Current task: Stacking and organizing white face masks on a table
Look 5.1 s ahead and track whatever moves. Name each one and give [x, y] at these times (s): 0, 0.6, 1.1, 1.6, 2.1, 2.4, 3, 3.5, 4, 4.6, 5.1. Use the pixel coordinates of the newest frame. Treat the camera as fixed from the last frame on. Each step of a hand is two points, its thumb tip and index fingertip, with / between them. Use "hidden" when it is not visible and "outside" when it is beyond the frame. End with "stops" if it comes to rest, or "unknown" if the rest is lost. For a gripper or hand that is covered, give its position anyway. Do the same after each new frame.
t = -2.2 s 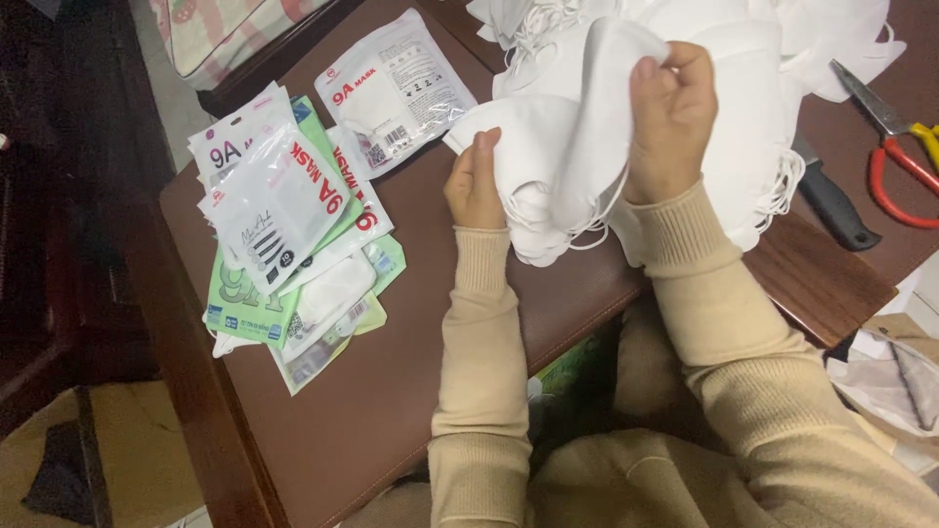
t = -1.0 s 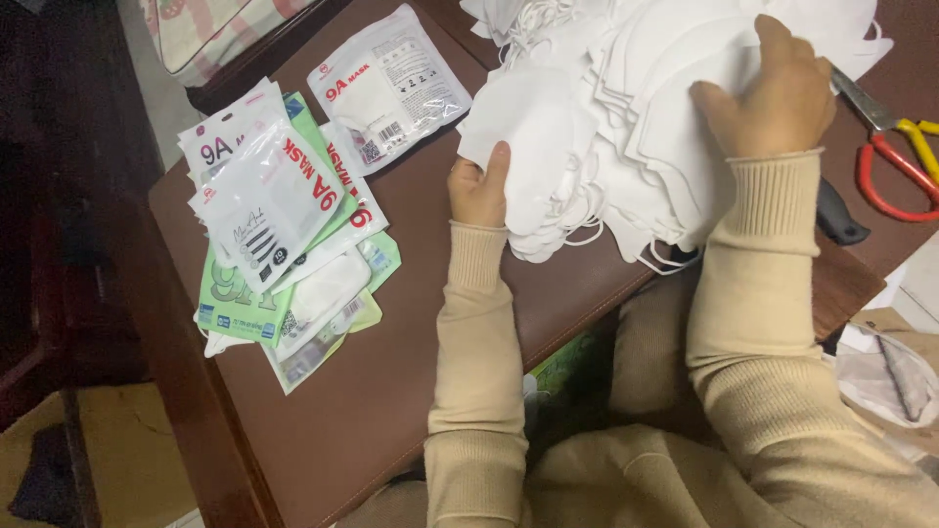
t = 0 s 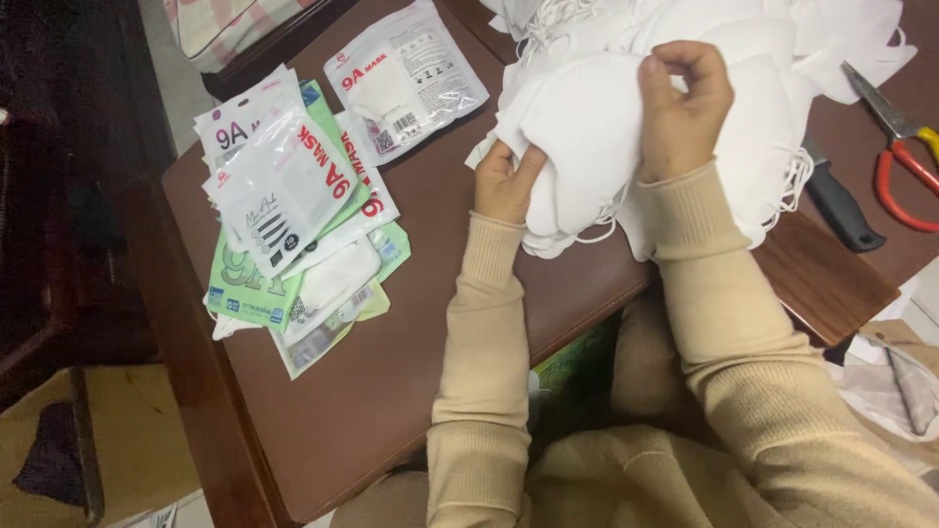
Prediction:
white folded face mask: [587, 129] [565, 132] [551, 131] [591, 107] [564, 123] [558, 127] [558, 127] [558, 127] hidden hidden hidden
white folded face mask: hidden hidden hidden hidden [735, 134] [709, 138] [697, 146] [658, 121] [572, 140] [552, 140] [550, 137]
white folded face mask: hidden hidden hidden hidden hidden hidden hidden hidden [728, 142] [728, 142] [701, 140]
left hand: [539, 147]/[534, 124] [530, 135]/[533, 120] [512, 130]/[518, 127] [485, 126]/[514, 134] [525, 135]/[521, 123] [525, 136]/[519, 125] [522, 136]/[516, 121] [519, 134]/[515, 123] [495, 124]/[505, 121] [483, 128]/[503, 122] [511, 135]/[493, 119]
right hand: [645, 63]/[659, 53] [624, 71]/[634, 60] [604, 99]/[605, 66] [665, 53]/[677, 54] [618, 74]/[630, 70] [725, 88]/[788, 25] [703, 118]/[746, 54] [696, 48]/[720, 48] [606, 91]/[619, 91] [605, 91]/[615, 93] [723, 103]/[780, 49]

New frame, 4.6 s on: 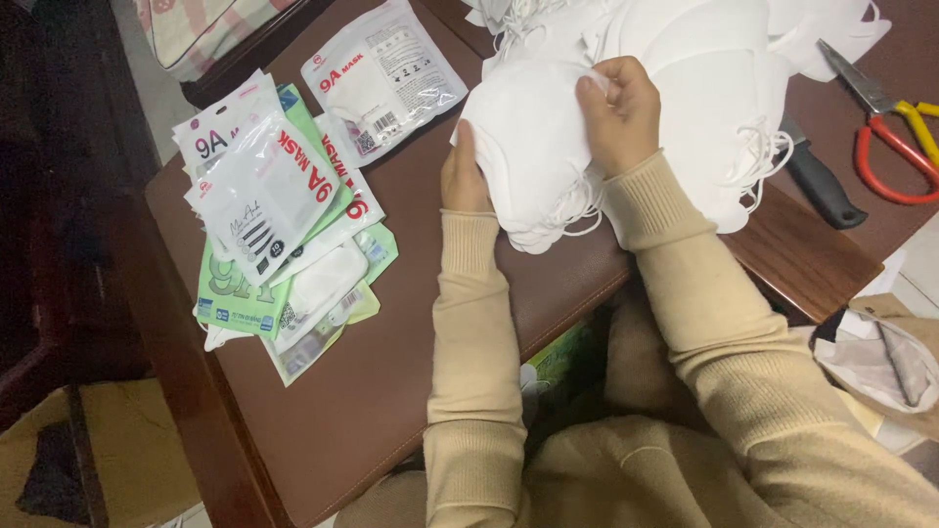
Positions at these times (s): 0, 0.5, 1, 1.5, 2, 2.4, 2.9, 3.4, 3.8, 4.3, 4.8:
white folded face mask: [707, 125] [681, 125] [667, 71] [559, 117] [562, 104] [564, 109] [544, 122] [535, 120] [535, 120] [535, 120] hidden
white folded face mask: hidden hidden hidden [706, 126] [706, 126] [706, 126] [706, 126] [706, 126] [687, 122] [625, 130] [562, 152]
left hand: [461, 123]/[482, 116] [490, 128]/[472, 113] [484, 127]/[461, 106] [497, 127]/[491, 100] [490, 124]/[491, 104] [491, 126]/[492, 103] [527, 138]/[484, 99] [510, 138]/[507, 121] [512, 139]/[510, 123] [514, 137]/[516, 122] [525, 137]/[521, 170]
right hand: [583, 79]/[592, 82] [701, 87]/[754, 29] [724, 22]/[763, 18] [592, 68]/[621, 61] [626, 57]/[628, 34] [617, 55]/[611, 38] [575, 83]/[601, 65] [686, 96]/[737, 47] [717, 77]/[726, 44] [656, 59]/[680, 39] [587, 82]/[601, 63]

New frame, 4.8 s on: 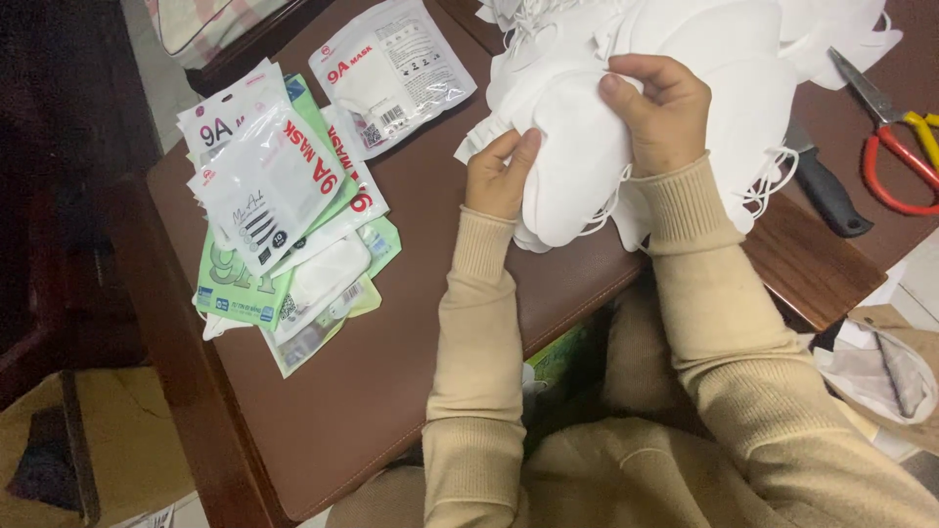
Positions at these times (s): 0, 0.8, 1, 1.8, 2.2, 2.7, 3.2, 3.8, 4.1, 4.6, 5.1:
white folded face mask: [575, 150] [580, 130] [565, 134] [553, 137] [553, 137] hidden hidden hidden hidden hidden hidden
white folded face mask: hidden [733, 129] [733, 129] [705, 133] [669, 110] [564, 137] [552, 139] [552, 139] hidden hidden hidden
white folded face mask: hidden hidden hidden hidden hidden hidden [698, 133] [630, 116] [564, 132] [483, 128] [483, 128]
left hand: [535, 134]/[530, 168] [522, 139]/[511, 109] [513, 125]/[526, 128] [511, 129]/[511, 120] [514, 130]/[515, 123] [524, 132]/[525, 126] [517, 130]/[518, 124] [509, 123]/[520, 141] [522, 131]/[519, 149] [398, 161]/[384, 153] [397, 166]/[340, 147]
right hand: [600, 81]/[615, 63] [627, 72]/[647, 53] [617, 77]/[630, 58] [761, 82]/[769, 43] [719, 45]/[740, 42] [632, 74]/[651, 50] [726, 100]/[768, 46] [683, 56]/[698, 51] [606, 83]/[618, 68] [592, 30]/[598, 18] [573, 37]/outside

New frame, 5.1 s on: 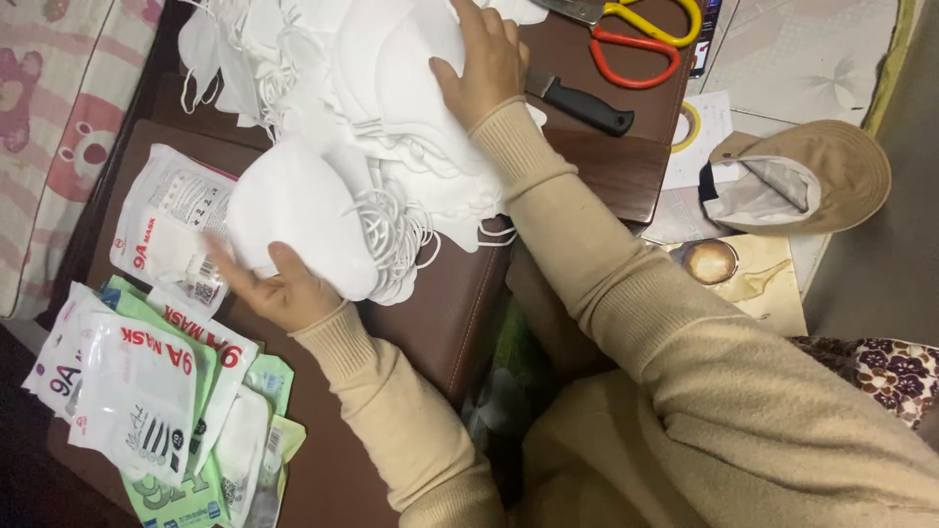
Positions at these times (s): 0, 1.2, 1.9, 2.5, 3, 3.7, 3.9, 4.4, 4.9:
white folded face mask: [418, 73] hidden [588, 107] [440, 183] [398, 194] [398, 194] [398, 194] hidden hidden
white folded face mask: hidden hidden hidden [567, 93] [511, 79] [521, 122] [517, 139] [425, 176] [411, 180]
white folded face mask: hidden hidden hidden hidden hidden hidden hidden [544, 112] [536, 84]
left hand: [275, 243]/[205, 240] [366, 196]/[350, 173] [393, 192]/[383, 169] [400, 204]/[397, 183] [360, 209]/[329, 184] [366, 206]/[359, 188] [368, 204]/[361, 186] [376, 201]/[380, 185] [373, 200]/[313, 175]

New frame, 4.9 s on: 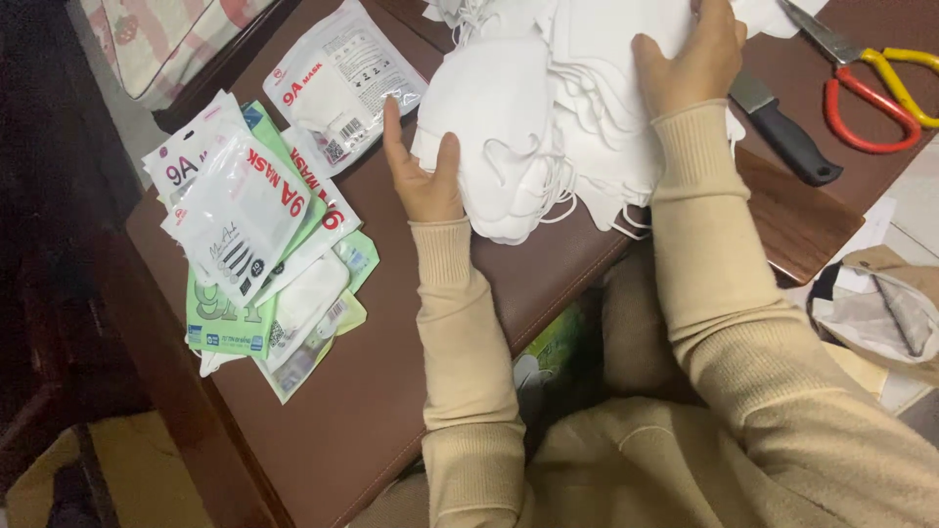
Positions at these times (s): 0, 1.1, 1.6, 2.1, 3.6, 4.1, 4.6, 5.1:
white folded face mask: [619, 37] [481, 107] [478, 106] [478, 106] hidden hidden hidden hidden
white folded face mask: hidden [607, 36] [606, 34] [610, 25] [488, 117] hidden hidden hidden
white folded face mask: hidden hidden hidden hidden [619, 34] [484, 113] stops
white folded face mask: hidden hidden hidden hidden hidden [604, 14] [604, 36] [559, 59]
left hand: [450, 135]/[395, 106] [445, 132]/[426, 109] [449, 134]/[447, 117] [448, 133]/[445, 114] [443, 129]/[450, 123] [448, 130]/[447, 120] [458, 134]/[451, 115] [454, 127]/[454, 114]
right hand: [648, 39]/[689, 9] [638, 32]/outside [648, 41]/[662, 11] [662, 9]/[669, 15] outside/[680, 2] [583, 47]/[582, 42] [636, 41]/[659, 20] [606, 30]/[604, 27]

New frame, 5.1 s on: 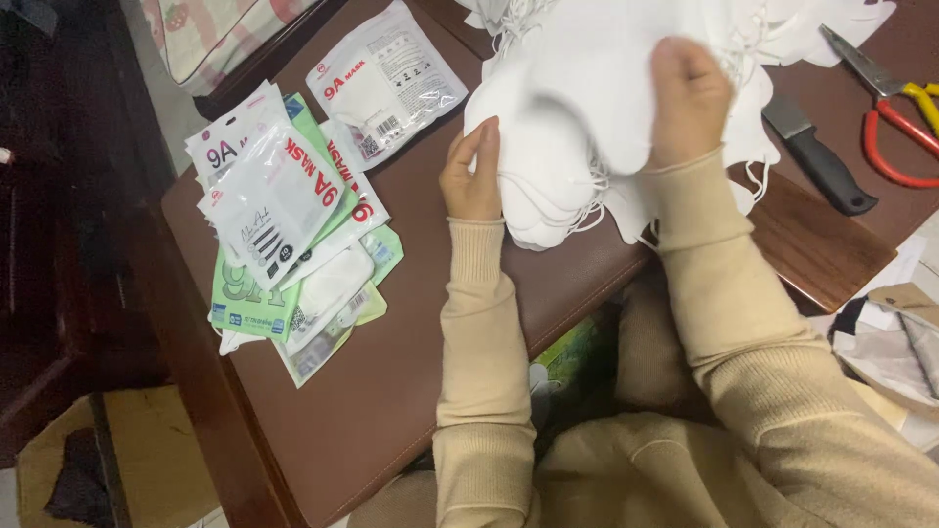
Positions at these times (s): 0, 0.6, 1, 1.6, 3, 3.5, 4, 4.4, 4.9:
white folded face mask: [602, 73] [534, 126] [534, 126] hidden hidden hidden hidden hidden hidden
white folded face mask: hidden [648, 61] [670, 50] [534, 123] [536, 120] hidden hidden hidden hidden
white folded face mask: hidden hidden hidden [660, 39] [676, 45] [545, 110] [543, 118] [543, 118] hidden
white folded face mask: hidden hidden hidden hidden hidden [648, 42] [641, 64] [664, 56] [574, 97]
right hand: [652, 48]/[650, 45] [668, 71]/[718, 26] [728, 19]/[737, 28] [597, 82]/[603, 78] [724, 23]/[720, 31] [599, 83]/[602, 85] [673, 76]/[695, 40] [727, 30]/[725, 30] [624, 64]/[637, 62]

